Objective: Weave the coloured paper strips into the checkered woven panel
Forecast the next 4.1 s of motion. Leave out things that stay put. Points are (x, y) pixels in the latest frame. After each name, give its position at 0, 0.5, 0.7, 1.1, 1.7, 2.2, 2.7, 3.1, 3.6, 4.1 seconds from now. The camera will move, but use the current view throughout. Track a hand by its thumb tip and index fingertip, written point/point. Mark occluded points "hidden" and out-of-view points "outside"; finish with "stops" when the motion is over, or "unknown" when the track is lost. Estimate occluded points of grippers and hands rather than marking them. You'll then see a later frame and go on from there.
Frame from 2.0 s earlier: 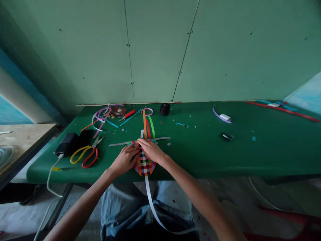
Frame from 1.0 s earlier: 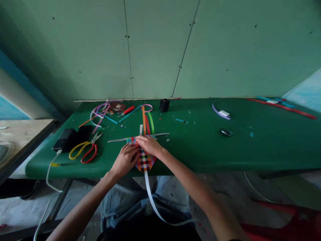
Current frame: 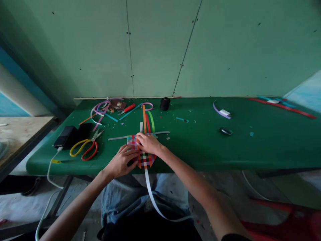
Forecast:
left hand: (137, 161)/(142, 156) (137, 157)/(141, 152) (140, 154)/(141, 151) (138, 149)/(139, 151) (136, 149)/(139, 149) (139, 156)/(141, 156) (140, 156)/(142, 156) (141, 156)/(142, 156) (140, 155)/(141, 157) (140, 155)/(139, 155)

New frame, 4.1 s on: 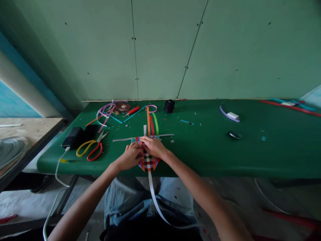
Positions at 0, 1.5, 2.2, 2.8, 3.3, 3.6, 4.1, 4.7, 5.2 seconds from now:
left hand: (143, 157)/(143, 157) (143, 155)/(143, 157) (144, 159)/(145, 158) (143, 156)/(143, 158) (142, 155)/(142, 157) (141, 155)/(141, 156) (142, 156)/(141, 154) (141, 140)/(140, 142) (97, 148)/(94, 142)

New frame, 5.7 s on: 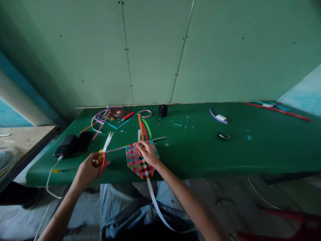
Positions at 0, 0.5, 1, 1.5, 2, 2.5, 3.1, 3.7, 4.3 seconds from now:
scissors with yellow and red handles: (103, 155) (126, 157) (130, 155) (129, 156) (129, 155) (127, 155) (133, 153) (133, 154) (124, 154)
left hand: (106, 160)/(101, 155) (126, 161)/(122, 159) (129, 157)/(126, 157) (127, 159)/(124, 160) (127, 160)/(125, 161) (127, 159)/(124, 156) (132, 158)/(129, 154) (131, 159)/(129, 156) (126, 158)/(123, 153)

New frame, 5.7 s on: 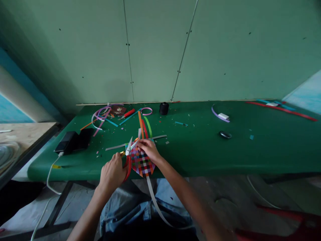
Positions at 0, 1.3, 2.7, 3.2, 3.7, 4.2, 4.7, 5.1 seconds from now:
scissors with yellow and red handles: (127, 155) (131, 154) (102, 149) (88, 153) stops
left hand: (128, 161)/(123, 159) (129, 160)/(127, 162) (105, 152)/(98, 156) (133, 144)/(130, 139) (136, 136)/(138, 136) (131, 146)/(135, 140) (137, 160)/(138, 152) (136, 161)/(138, 153)
right hand: (136, 142)/(136, 145) (136, 143)/(136, 146) (135, 143)/(135, 146) (143, 136)/(142, 144) (140, 135)/(138, 143) (135, 144)/(135, 143) (133, 140)/(134, 142) (133, 141)/(133, 143)

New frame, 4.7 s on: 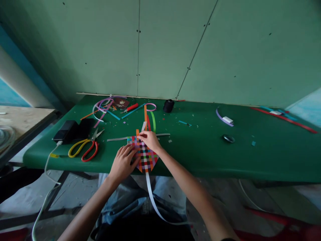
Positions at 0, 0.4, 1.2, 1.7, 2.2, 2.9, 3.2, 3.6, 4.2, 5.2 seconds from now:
left hand: (139, 156)/(140, 149) (138, 157)/(140, 149) (138, 157)/(140, 149) (138, 157)/(139, 149) (138, 158)/(139, 149) (138, 157)/(140, 148) (138, 156)/(139, 148) (137, 157)/(138, 148) (137, 142)/(140, 140) (134, 150)/(136, 145)
right hand: (136, 136)/(137, 137) (135, 137)/(136, 138) (137, 135)/(137, 137) (137, 136)/(136, 138) (137, 139)/(137, 141) (138, 143)/(139, 145) (138, 145)/(139, 148) (141, 151)/(138, 154) (140, 152)/(138, 152) (137, 147)/(139, 146)

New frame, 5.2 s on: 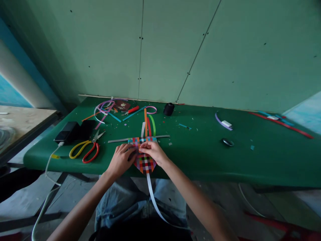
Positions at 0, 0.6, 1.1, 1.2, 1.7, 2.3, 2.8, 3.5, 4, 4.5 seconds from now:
right hand: (139, 149)/(141, 148) (139, 143)/(139, 139) (139, 145)/(137, 141) stops

